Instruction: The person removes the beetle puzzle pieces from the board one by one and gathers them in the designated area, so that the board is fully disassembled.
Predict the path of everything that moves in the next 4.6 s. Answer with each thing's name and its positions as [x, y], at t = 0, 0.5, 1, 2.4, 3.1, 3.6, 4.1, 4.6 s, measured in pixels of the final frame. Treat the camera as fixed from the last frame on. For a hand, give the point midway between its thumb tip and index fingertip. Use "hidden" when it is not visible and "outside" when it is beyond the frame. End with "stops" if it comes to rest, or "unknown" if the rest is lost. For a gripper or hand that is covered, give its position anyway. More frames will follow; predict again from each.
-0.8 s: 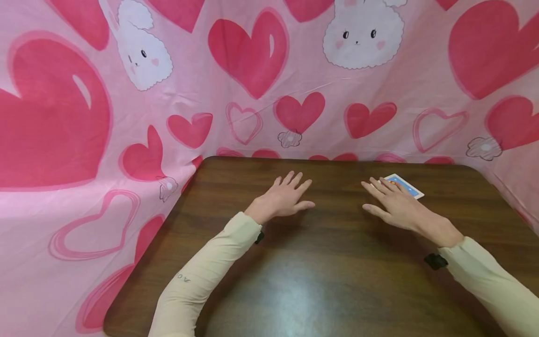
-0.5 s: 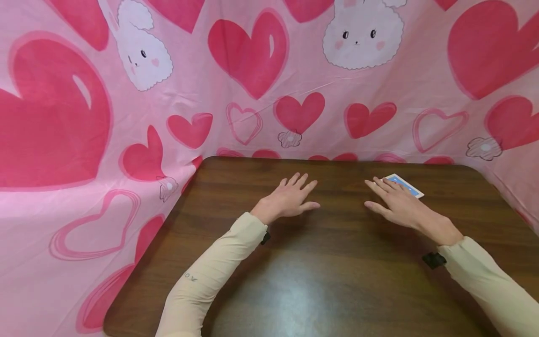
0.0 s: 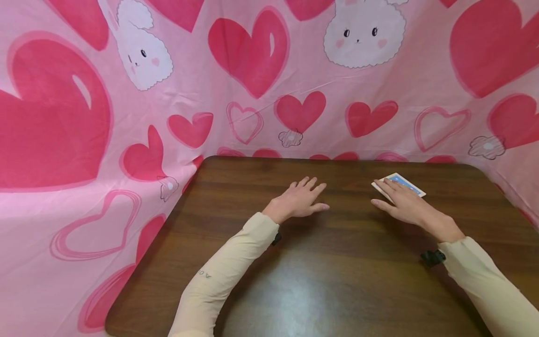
wooden beetle puzzle board: [401, 187] [401, 187] [401, 187] [398, 193] [393, 199] [390, 202] [387, 204] [385, 206]
left hand: [329, 197] [336, 199] [346, 200] [360, 196] [369, 200] [372, 200] [374, 204] [372, 207]
right hand: [377, 194] [385, 193] [393, 193] [410, 204] [409, 210] [405, 213] [401, 214] [398, 217]

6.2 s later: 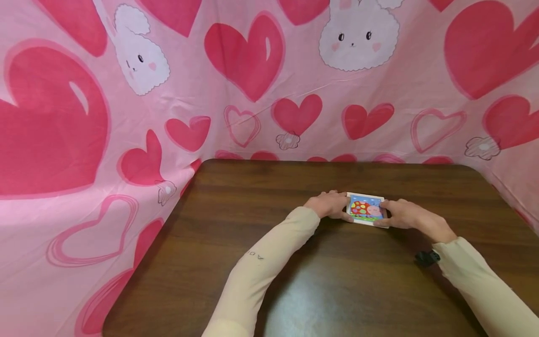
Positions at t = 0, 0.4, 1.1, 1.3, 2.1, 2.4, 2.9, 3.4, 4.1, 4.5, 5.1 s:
wooden beetle puzzle board: [366, 209] [360, 209] [348, 208] [344, 207] [336, 207] [334, 208] [327, 208] [324, 209] stops
left hand: [355, 214] [347, 214] [336, 213] [332, 213] [325, 213] [322, 214] [315, 216] [311, 217] stops
right hand: [380, 220] [372, 220] [360, 219] [355, 218] [348, 218] [346, 218] [339, 219] [336, 221] [332, 220] [327, 210] [317, 205]

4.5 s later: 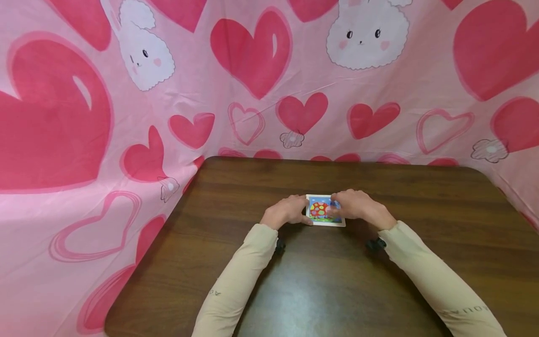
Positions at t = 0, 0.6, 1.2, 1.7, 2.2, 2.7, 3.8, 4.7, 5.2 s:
blue and red corner puzzle piece: [314, 201] [314, 201] [314, 201] [314, 201] [314, 201] [314, 201] [313, 201] [315, 197] [328, 198]
right hand: [330, 210] [320, 205] [315, 204] [315, 204] [315, 205] [316, 205] [314, 205] [317, 200] [331, 197]

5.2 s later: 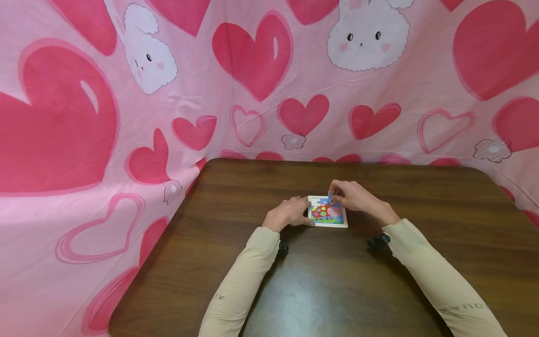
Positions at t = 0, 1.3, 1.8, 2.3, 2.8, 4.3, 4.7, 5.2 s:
blue and red corner puzzle piece: [330, 199] [357, 205] [360, 207] stops
right hand: [332, 198] [359, 203] [362, 205] [358, 201] [345, 200] [328, 206] stops

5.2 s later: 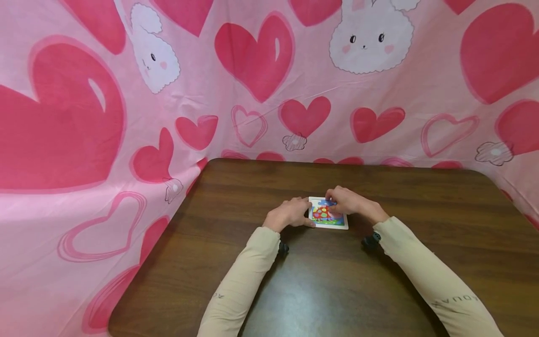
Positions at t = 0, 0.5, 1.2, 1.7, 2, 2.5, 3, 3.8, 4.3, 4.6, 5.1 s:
blue edge puzzle piece: [326, 203] [326, 203] [326, 202] [328, 202] [331, 202] [339, 203] [350, 201] [366, 203] [375, 205] [377, 206] [379, 207]
right hand: [329, 207] [329, 206] [327, 206] [329, 205] [332, 204] [342, 206] [352, 204] [369, 206] [377, 207] [380, 209] [382, 213]

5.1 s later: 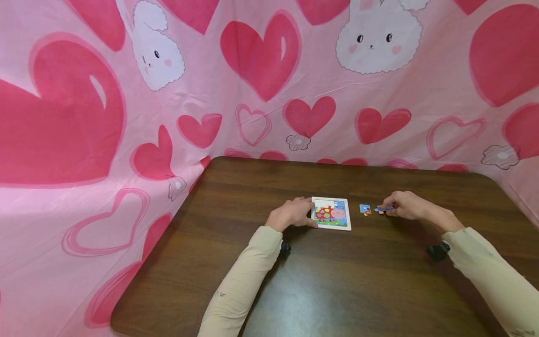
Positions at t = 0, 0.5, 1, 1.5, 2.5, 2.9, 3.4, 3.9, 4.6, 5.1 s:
right hand: [386, 215] [380, 211] [367, 207] [354, 206] [343, 208] [343, 209] [342, 209] [343, 207] [340, 205] [351, 203]

